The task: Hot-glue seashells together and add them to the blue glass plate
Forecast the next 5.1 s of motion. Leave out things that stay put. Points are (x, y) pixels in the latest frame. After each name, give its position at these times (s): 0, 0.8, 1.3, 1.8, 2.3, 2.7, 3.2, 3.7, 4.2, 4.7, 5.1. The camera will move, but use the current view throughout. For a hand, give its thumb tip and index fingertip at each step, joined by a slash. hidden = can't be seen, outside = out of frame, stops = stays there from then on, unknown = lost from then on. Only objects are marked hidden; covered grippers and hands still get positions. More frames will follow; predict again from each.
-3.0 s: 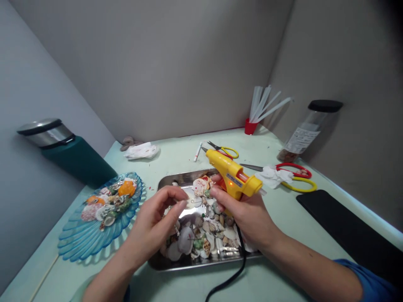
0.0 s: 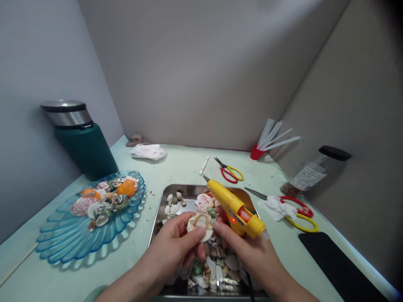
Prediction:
yellow hot glue gun: (234, 208) (236, 205) (232, 212) (231, 212) (230, 213) (226, 225) (226, 224) (225, 226) (226, 225) (225, 229) (227, 225)
white scallop shell with tan markings: (200, 226) (186, 213) (186, 212) (187, 214) (191, 219) (188, 220) (188, 219) stops
left hand: (210, 226)/(210, 230) (197, 209)/(194, 222) (193, 208)/(194, 215) (194, 210)/(193, 215) (198, 214)/(195, 217) (200, 214)/(196, 218) (196, 214)/(193, 220) (196, 215)/(195, 217) stops
right hand: (217, 222)/(217, 216) (222, 220)/(218, 212) (221, 232)/(220, 230) (218, 231)/(218, 228) (219, 230)/(217, 227) (218, 233)/(219, 235) (219, 230)/(219, 233) (219, 233)/(218, 233) (221, 230)/(218, 231) (220, 234)/(217, 234) (221, 231)/(219, 231)

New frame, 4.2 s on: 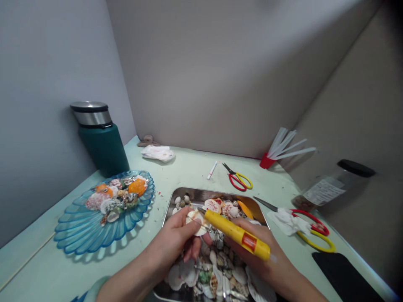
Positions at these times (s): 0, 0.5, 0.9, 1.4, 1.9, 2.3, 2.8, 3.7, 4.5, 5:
yellow hot glue gun: (236, 234) (235, 238) (237, 234) (237, 235) (241, 231) (244, 228) (243, 231) (241, 235) stops
white scallop shell with tan markings: (197, 222) (196, 222) (196, 222) (196, 223) (192, 215) (194, 217) (193, 218) (196, 222) (197, 226) (197, 225)
left hand: (206, 220)/(203, 222) (206, 218)/(204, 220) (205, 219)/(204, 222) (205, 219)/(203, 222) (197, 212)/(196, 218) (199, 214)/(198, 220) (199, 215)/(197, 220) (203, 220)/(200, 224) (208, 221)/(203, 225) (207, 221)/(202, 226)
right hand: (230, 239)/(227, 239) (230, 243)/(226, 243) (231, 239)/(228, 239) (230, 239)/(227, 239) (230, 238)/(232, 242) (232, 237)/(233, 238) (232, 240)/(235, 245) (231, 240)/(234, 245) (233, 242)/(231, 244) (234, 242)/(231, 242)

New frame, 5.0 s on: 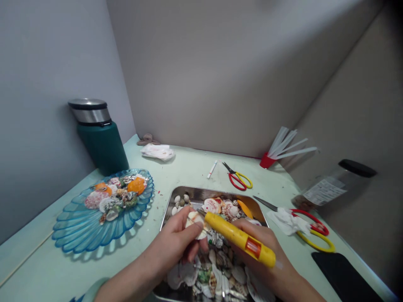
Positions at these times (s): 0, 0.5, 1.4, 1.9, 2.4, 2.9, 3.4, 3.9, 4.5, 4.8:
white scallop shell with tan markings: (196, 225) (192, 219) (194, 222) (194, 224) (195, 223) (195, 223) (195, 223) (195, 222) (194, 221) (192, 217)
left hand: (206, 220)/(202, 226) (199, 216)/(197, 221) (202, 224)/(199, 225) (205, 221)/(201, 224) (206, 221)/(202, 224) (206, 219)/(201, 223) (205, 219)/(201, 223) (205, 218)/(202, 222) (202, 216)/(200, 221) (197, 214)/(196, 220)

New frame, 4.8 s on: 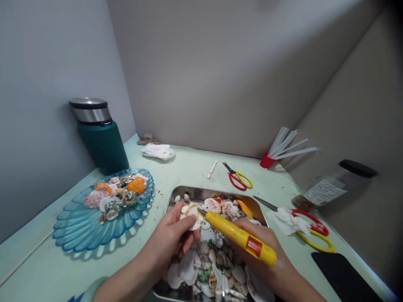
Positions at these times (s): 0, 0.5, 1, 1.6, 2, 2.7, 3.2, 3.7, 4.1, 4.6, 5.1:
white scallop shell with tan markings: (191, 216) (194, 221) (196, 225) (194, 223) (194, 223) (195, 223) (195, 224) (196, 224) (195, 223) (190, 216) (192, 219)
left hand: (196, 214)/(196, 219) (201, 219)/(198, 222) (205, 221)/(202, 226) (205, 218)/(201, 223) (203, 219)/(199, 223) (203, 219)/(200, 222) (204, 219)/(201, 224) (205, 220)/(201, 224) (203, 219)/(200, 223) (196, 214)/(195, 223) (199, 216)/(197, 221)

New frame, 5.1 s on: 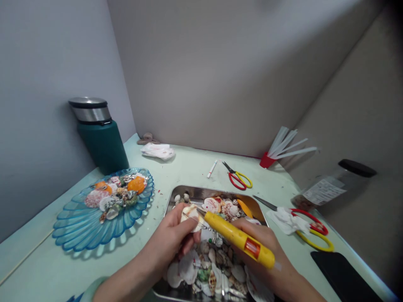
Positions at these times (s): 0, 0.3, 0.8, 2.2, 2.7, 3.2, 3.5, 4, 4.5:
yellow hot glue gun: (239, 238) (239, 236) (238, 238) (237, 218) (246, 224) (245, 223) (246, 223) stops
white scallop shell with tan markings: (192, 218) (191, 217) (194, 222) (200, 228) (206, 233) (207, 236) stops
left hand: (200, 216)/(197, 221) (199, 215)/(196, 221) (203, 220)/(199, 224) (209, 222)/(205, 230) (216, 231)/(213, 240) (215, 229)/(211, 242) stops
right hand: (233, 240)/(229, 240) (233, 239)/(229, 239) (233, 240)/(230, 241) (219, 230)/(217, 222) (226, 233)/(224, 225) stops

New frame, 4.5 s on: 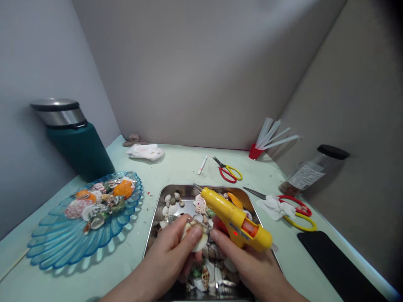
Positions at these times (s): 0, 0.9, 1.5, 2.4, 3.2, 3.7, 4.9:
yellow hot glue gun: (234, 218) (236, 221) (237, 220) (241, 222) (240, 223) (239, 226) (241, 227)
left hand: (204, 226)/(199, 241) (204, 222)/(198, 219) (200, 219)/(196, 226) (206, 234)/(199, 212) (202, 225)/(206, 225) (202, 226)/(207, 241) (203, 228)/(207, 248)
right hand: (215, 228)/(213, 219) (217, 227)/(216, 222) (219, 228)/(217, 222) (219, 229)/(218, 221) (219, 229)/(218, 224) (217, 232)/(215, 226) (219, 233)/(216, 229)

